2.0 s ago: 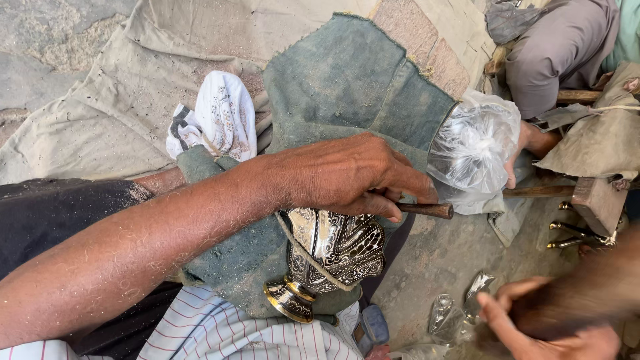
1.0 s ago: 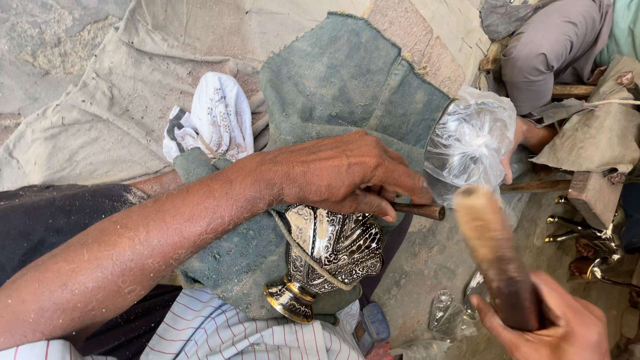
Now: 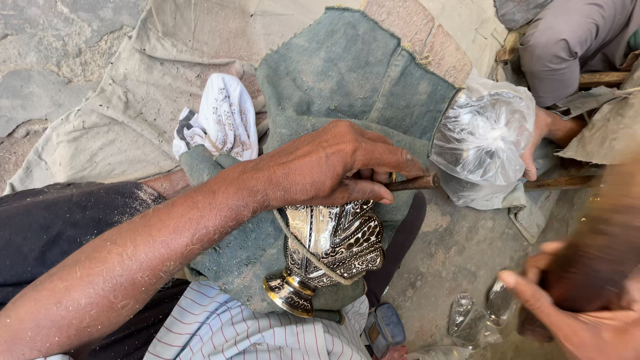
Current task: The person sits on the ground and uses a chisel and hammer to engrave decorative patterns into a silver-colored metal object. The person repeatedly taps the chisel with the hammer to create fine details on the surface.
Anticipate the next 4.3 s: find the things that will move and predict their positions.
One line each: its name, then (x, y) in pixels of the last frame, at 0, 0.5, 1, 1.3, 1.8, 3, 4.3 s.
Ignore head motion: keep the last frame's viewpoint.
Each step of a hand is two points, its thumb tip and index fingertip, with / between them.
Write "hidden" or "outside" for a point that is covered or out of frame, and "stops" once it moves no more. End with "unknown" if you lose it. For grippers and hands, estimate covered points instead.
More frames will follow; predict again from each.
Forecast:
metal chisel: (406, 184) (404, 186) (416, 178) (426, 190) (424, 195) (424, 198) (418, 210)
wooden mallet stick: (595, 255) (487, 232) (540, 257) (493, 202) (470, 200) (518, 230) (500, 223)
left hand: (390, 206)/(424, 167) (393, 206)/(421, 173) (407, 205)/(415, 172) (415, 211)/(437, 174) (411, 218)/(429, 181) (413, 214)/(434, 185) (403, 224)/(436, 199)
right hand: (526, 283)/(538, 269) (492, 281)/(507, 259) (475, 274)/(497, 247) (493, 244)/(510, 223) (483, 239)/(494, 218) (479, 236)/(490, 223) (452, 242)/(470, 234)

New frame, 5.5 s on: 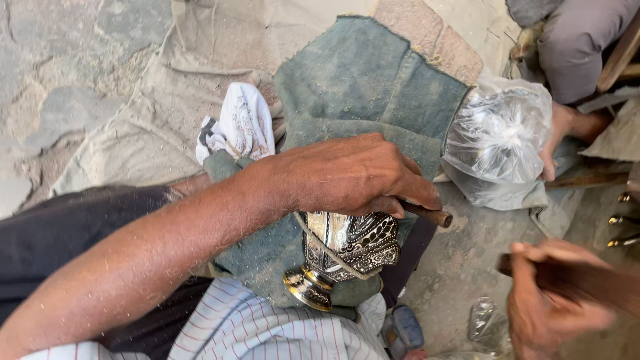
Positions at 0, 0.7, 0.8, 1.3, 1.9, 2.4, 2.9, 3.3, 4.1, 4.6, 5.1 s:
metal chisel: (422, 212) (383, 164) (385, 164) (400, 176) (414, 179) (441, 194) (446, 195) (430, 201) (445, 208) (443, 212) (439, 217)
wooden mallet stick: (590, 283) (576, 232) (591, 146) (473, 160) (518, 185) (526, 251) (520, 257) (501, 230) (511, 232) (456, 215) (470, 222)
left hand: (406, 223)/(446, 205) (395, 186)/(373, 176) (395, 188)/(373, 179) (403, 200)/(398, 176) (417, 196)/(419, 175) (435, 208)/(447, 181) (435, 210)/(450, 184) (424, 225)/(441, 194) (435, 227)/(455, 196) (437, 232)/(448, 199) (430, 237)/(445, 207)
right hand: (506, 247)/(519, 246) (534, 232)/(562, 204) (527, 208)/(536, 192) (535, 201)/(528, 177) (520, 229)/(551, 202) (470, 263)/(490, 252) (464, 252)/(479, 251) (463, 260)/(480, 237) (471, 252)/(478, 232) (470, 253)/(478, 232) (466, 256)/(474, 240)

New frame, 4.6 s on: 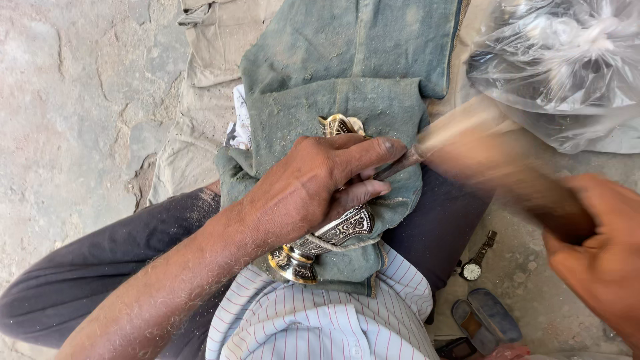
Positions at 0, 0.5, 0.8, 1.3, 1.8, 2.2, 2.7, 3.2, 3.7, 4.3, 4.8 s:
metal chisel: (395, 167) (397, 175) (401, 177) (399, 182) (400, 182) (399, 187) (380, 154) (392, 156) (398, 174) stops
wooden mallet stick: (510, 168) (522, 172) (591, 191) (502, 194) (549, 176) (531, 178) (602, 177) (548, 154) (581, 190) (524, 160) (578, 161)
left hand: (388, 193)/(403, 149) (388, 201)/(406, 161) (390, 202)/(409, 160) (386, 206)/(409, 164) (387, 205)/(414, 165) (388, 201)/(412, 170) (378, 184)/(378, 152) (392, 185)/(404, 145) (385, 199)/(404, 154) stops
right hand: (545, 217)/(552, 184) (527, 221)/(534, 196) (521, 222)/(530, 197) (525, 224)/(534, 199) (529, 224)/(539, 202) (534, 230)/(543, 208) (538, 185)/(552, 172) (524, 206)/(533, 184) (514, 201)/(532, 187) (513, 214)/(519, 190) (518, 214)/(526, 186)

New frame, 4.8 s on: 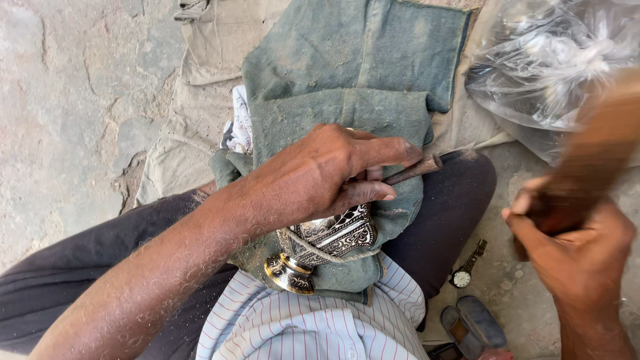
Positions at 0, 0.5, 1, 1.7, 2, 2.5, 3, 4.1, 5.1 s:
metal chisel: (410, 173) (412, 175) (406, 181) (390, 144) (407, 166) (407, 173) (352, 165) (370, 177) (366, 176)
wooden mallet stick: (585, 165) (588, 202) (527, 180) (512, 116) (591, 197) (502, 187) (518, 188) (495, 150) (602, 208)
left hand: (395, 199)/(419, 152) (396, 198)/(425, 153) (394, 202)/(421, 164) (390, 175)/(402, 131) (397, 190)/(417, 148) (394, 195)/(415, 157) (354, 203)/(351, 177) (362, 205)/(370, 167) (360, 205)/(370, 167)
right hand: (520, 215)/(530, 188) (521, 212)/(532, 180) (523, 212)/(531, 198) (537, 181)/(545, 156) (534, 202)/(575, 185) (508, 222)/(514, 207) (480, 238)/(499, 204) (523, 212)/(524, 177) (550, 202)/(566, 177)

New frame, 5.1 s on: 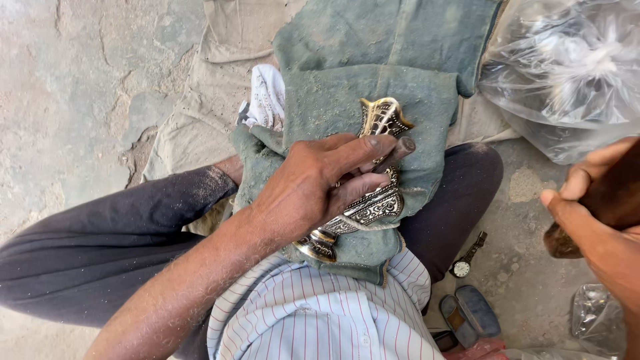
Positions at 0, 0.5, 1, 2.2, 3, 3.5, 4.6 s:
metal chisel: (392, 158) (388, 161) (387, 160) (398, 167) (392, 162) (365, 292) (405, 129)
wooden mallet stick: (605, 203) (618, 128) (609, 125) (564, 113) (619, 214) (551, 159) (628, 214)
left hand: (385, 186)/(396, 150) (385, 188)/(394, 145) (383, 187)/(392, 146) (387, 194)/(395, 160) (391, 190)/(393, 159) (375, 310)/(380, 291) (394, 156)/(425, 113)
right hand: (556, 197)/(572, 174) (561, 206)/(573, 174) (557, 208)/(571, 176) (496, 201)/(515, 200) (543, 217)/(575, 195) (475, 230)/(490, 212) (506, 251)/(550, 207)

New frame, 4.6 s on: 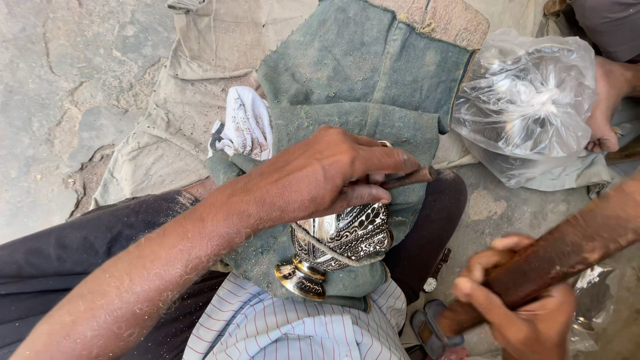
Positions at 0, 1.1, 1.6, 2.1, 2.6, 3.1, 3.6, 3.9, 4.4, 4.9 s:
metal chisel: (405, 180) (405, 189) (404, 194) (406, 196) (411, 201) (407, 188) (351, 128) (329, 125) (333, 124) (338, 120)
wooden mallet stick: (560, 252) (612, 273) (506, 260) (582, 271) (623, 307) (490, 256) (605, 232) outside outside (531, 67)
left hand: (394, 203)/(424, 168) (383, 209)/(425, 174) (380, 212)/(429, 183) (380, 211)/(433, 184) (382, 215)/(434, 190) (390, 208)/(435, 171) (358, 161)/(354, 126) (348, 150)/(327, 139) (347, 153)/(332, 113) (350, 154)/(338, 113)
right hand: (471, 280)/(504, 243) (505, 306)/(524, 287) (484, 303)/(506, 282) (498, 314)/(519, 294) (496, 314)/(522, 294) (473, 300)/(485, 286) (520, 263)/(544, 230) (586, 207)/(616, 177) (625, 111)/outside (615, 107)/(634, 77)

